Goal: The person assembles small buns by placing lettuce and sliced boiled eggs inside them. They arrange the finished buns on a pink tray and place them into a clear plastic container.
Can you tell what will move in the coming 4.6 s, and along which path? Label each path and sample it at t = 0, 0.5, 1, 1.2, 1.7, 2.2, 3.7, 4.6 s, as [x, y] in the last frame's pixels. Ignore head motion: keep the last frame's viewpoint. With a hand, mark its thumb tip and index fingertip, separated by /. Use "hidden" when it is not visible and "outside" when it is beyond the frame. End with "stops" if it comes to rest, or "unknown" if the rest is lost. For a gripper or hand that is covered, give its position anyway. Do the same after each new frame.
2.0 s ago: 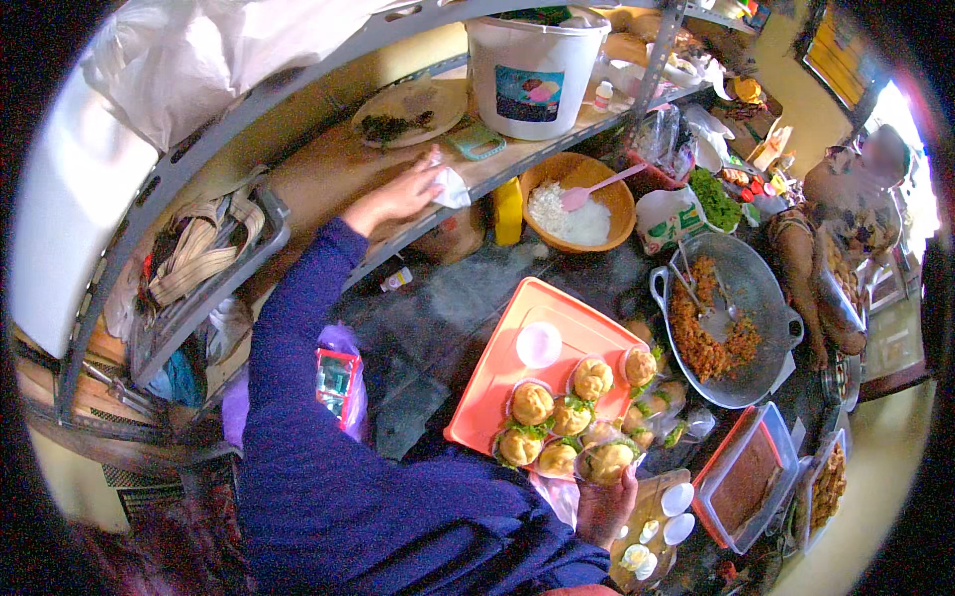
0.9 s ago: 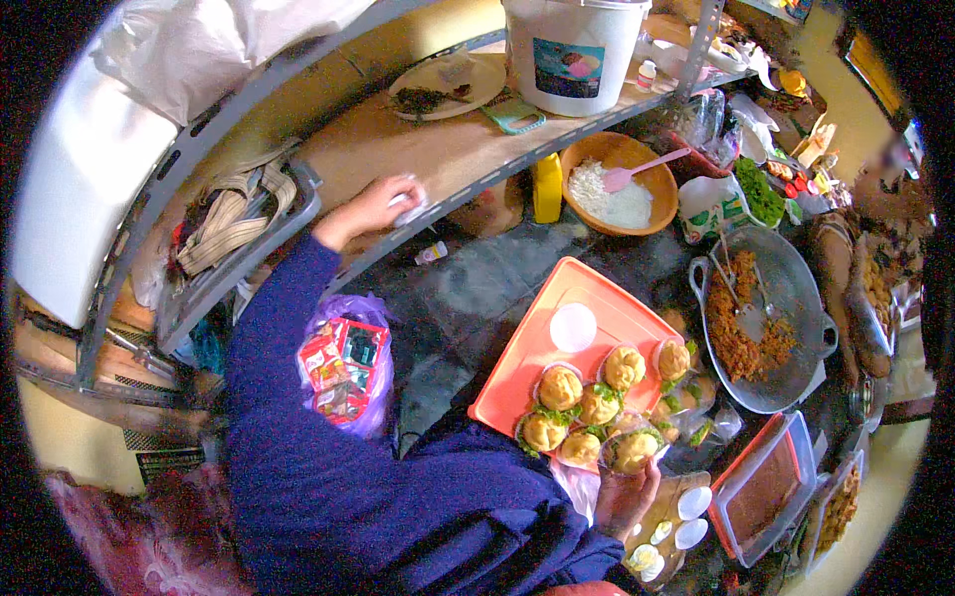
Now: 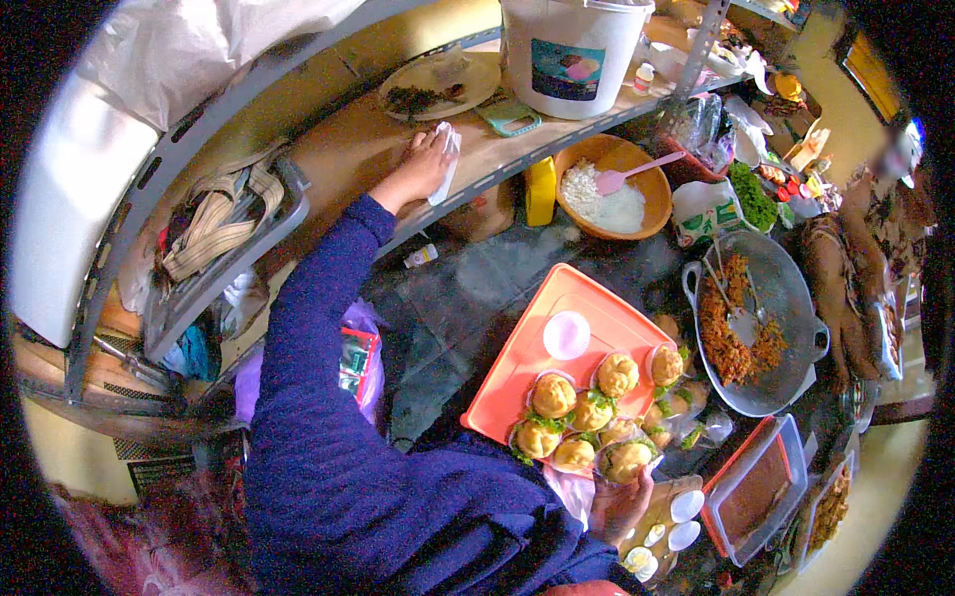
white tissue: [445, 161] [351, 164] [324, 247] [324, 248] [528, 136] [367, 227] [282, 264] [240, 280]
left hand: [449, 153]/[444, 132] [348, 161]/[344, 160] [317, 248]/[313, 249] [319, 237]/[312, 240] [509, 160]/[522, 154] [374, 210]/[382, 203] [289, 259]/[291, 246] [269, 294]/[269, 289]
right hand: [649, 470]/[638, 445] [647, 466]/[635, 441] [648, 465]/[637, 441] [646, 465]/[635, 439] [647, 477]/[639, 450] [638, 462]/[630, 437] stops

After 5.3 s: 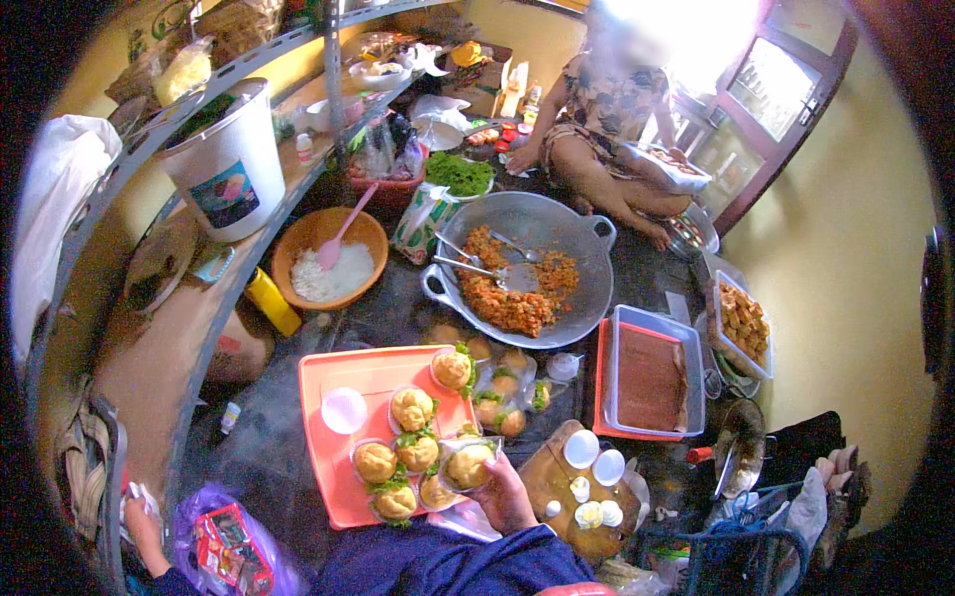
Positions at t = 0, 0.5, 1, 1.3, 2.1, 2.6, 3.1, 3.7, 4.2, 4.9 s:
white tissue: [139, 507] [129, 519] [154, 537] [141, 538] stops
bun in clear plastic wrap: [469, 465] [470, 466] [467, 468] [468, 468] [450, 467] [446, 466] [366, 427] [128, 366] [127, 359] [125, 369]
left hand: [147, 510]/[143, 500] [151, 513]/[148, 516] [138, 502]/[133, 499] [193, 452]/[185, 437] [438, 480]/[441, 450] [434, 474]/[438, 448] [362, 445]/[362, 408] [133, 362]/[127, 355] [121, 350]/[120, 354] [268, 393]/[259, 366]
right hand: [484, 463]/[473, 439] [486, 465]/[472, 442] [485, 463]/[469, 443] [484, 466]/[471, 443] [458, 471]/[462, 445] [456, 473]/[460, 446] [479, 466]/[479, 442] [485, 464]/[483, 444] [482, 470]/[481, 451] [514, 465]/[510, 456]

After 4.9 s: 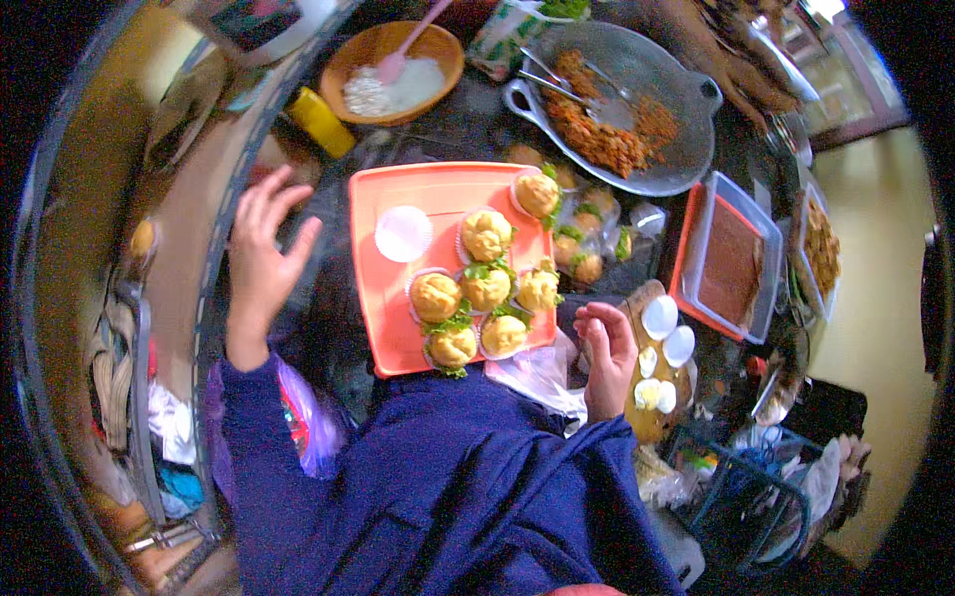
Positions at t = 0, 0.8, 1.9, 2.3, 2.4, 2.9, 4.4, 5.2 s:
clear plastic wrapper: hidden hidden [544, 380] [554, 387] [556, 389] [546, 358] [507, 407] [519, 551]
left hand: [309, 221]/[298, 189] [465, 309]/[475, 283] [526, 397]/[534, 381] [546, 397]/[557, 379] [555, 394]/[557, 379] [545, 349]/[542, 342] [510, 448]/[550, 425] [494, 572]/[557, 570]
right hand: [593, 321]/[591, 309] [634, 250]/[637, 238] [560, 403]/[577, 383] [565, 404]/[570, 400] [571, 403]/[578, 399] [566, 350]/[574, 349] [696, 529]/[680, 530] outside

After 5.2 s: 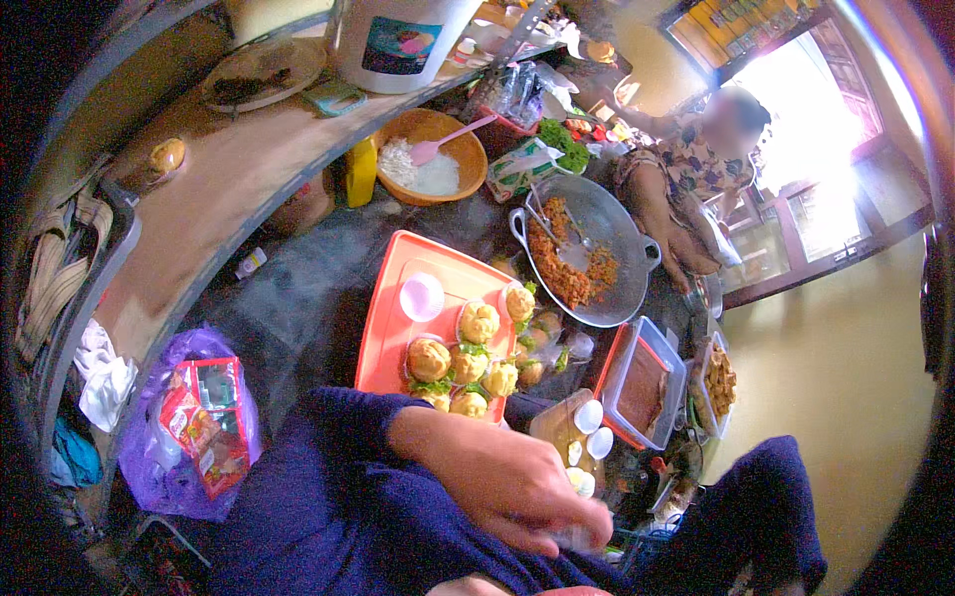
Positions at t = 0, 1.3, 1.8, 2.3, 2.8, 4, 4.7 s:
bun with lettuce in paper cup: [477, 322] [474, 324] [471, 324] [456, 325] [456, 325] [501, 356] [504, 347]
clear plastic wrapper: [564, 533] [394, 318] [392, 319] [406, 318] [416, 328] [468, 341] [467, 339]
left hand: [542, 560]/[598, 541] [360, 341]/[351, 331] [364, 335]/[355, 329] [372, 335]/[367, 328] [388, 343]/[380, 334] [464, 357]/[456, 346] [487, 353]/[472, 348]
right hand: [757, 575]/[742, 568] [481, 344]/[483, 289] [472, 341]/[480, 292] [455, 334]/[476, 302] [454, 329]/[467, 310] [509, 370]/[491, 327] [497, 370]/[494, 322]

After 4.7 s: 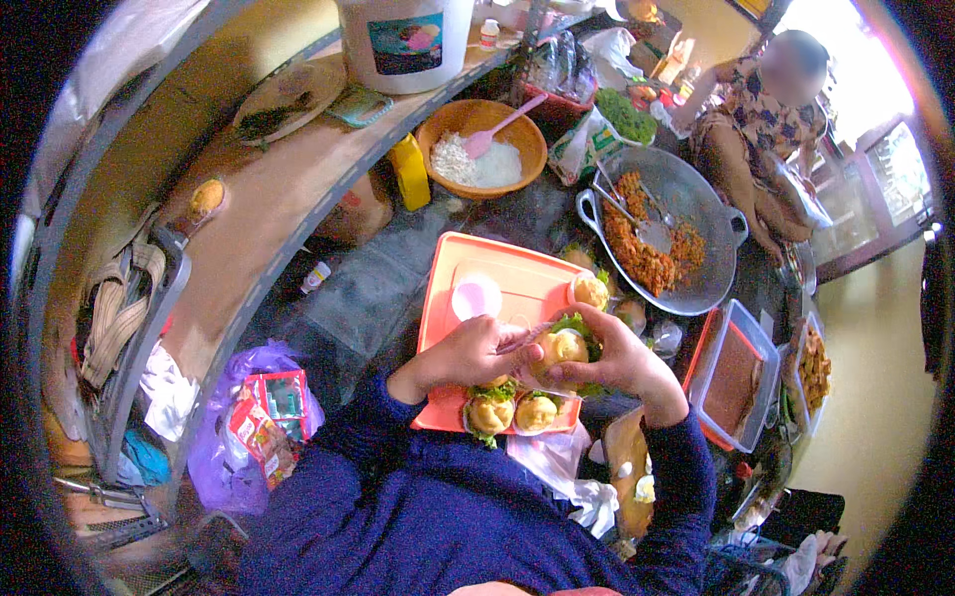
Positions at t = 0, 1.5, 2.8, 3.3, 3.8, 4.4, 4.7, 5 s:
bun with lettuce in paper cup: [563, 352] [536, 322] [570, 326] [574, 332] [574, 335] [567, 332] [563, 336] [567, 341]
clear plastic wrapper: [525, 343] [528, 325] [573, 330] [579, 335] [580, 332] [576, 331] [575, 334] [578, 342]
left hand: [542, 360]/[534, 351] [530, 346]/[535, 307] [503, 323]/[537, 304] [512, 330]/[548, 303] [521, 327]/[558, 301] [519, 323]/[555, 297] [522, 328]/[559, 301] [521, 336]/[562, 304]
right hand: [552, 379]/[553, 323] [543, 358]/[555, 332] [592, 309]/[603, 312] [592, 313]/[599, 313] [594, 306]/[598, 306] [594, 328]/[602, 310] [582, 356]/[598, 321] [578, 362]/[597, 315]

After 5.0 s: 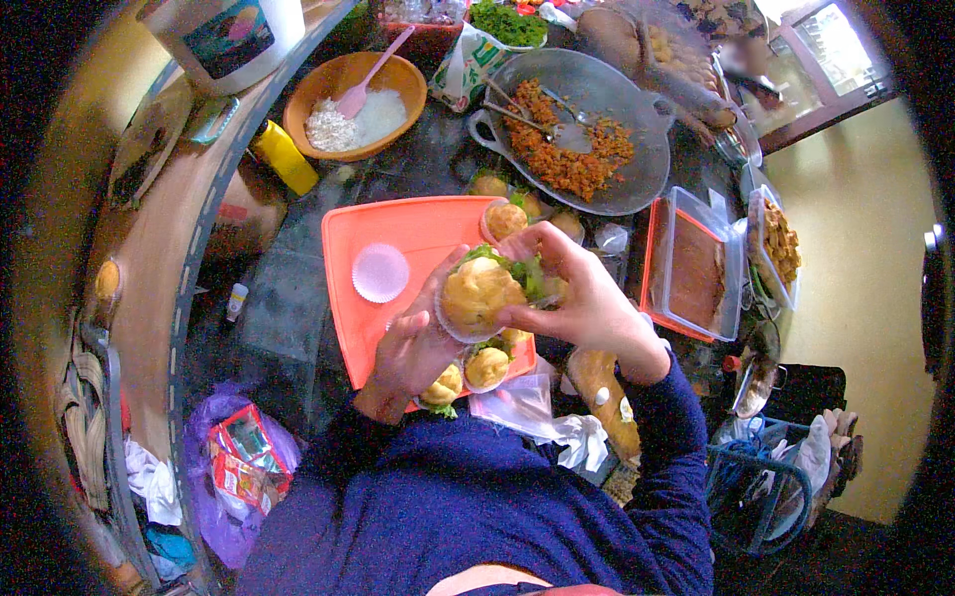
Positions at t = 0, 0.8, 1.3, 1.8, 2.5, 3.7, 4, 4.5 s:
bun with lettuce in paper cup: [482, 295] [460, 321] [433, 334] [439, 321] [448, 295] [446, 308] [430, 307] [176, 282]
clear plastic wrapper: [495, 292] [471, 320] [445, 329] [454, 318] [463, 290] [462, 303] [449, 307] [182, 274]
left hand: [422, 311]/[469, 251] [422, 345]/[457, 294] [395, 340]/[441, 302] [419, 334]/[442, 294] [396, 286]/[442, 269] [416, 310]/[453, 276] [432, 319]/[438, 274] [168, 297]/[166, 271]
right hand: [501, 316]/[510, 254] [498, 320]/[514, 311] [474, 347]/[482, 333] [477, 335]/[484, 322] [496, 286]/[485, 261] [495, 278]/[497, 271] [512, 266]/[504, 253] [556, 292]/[542, 283]

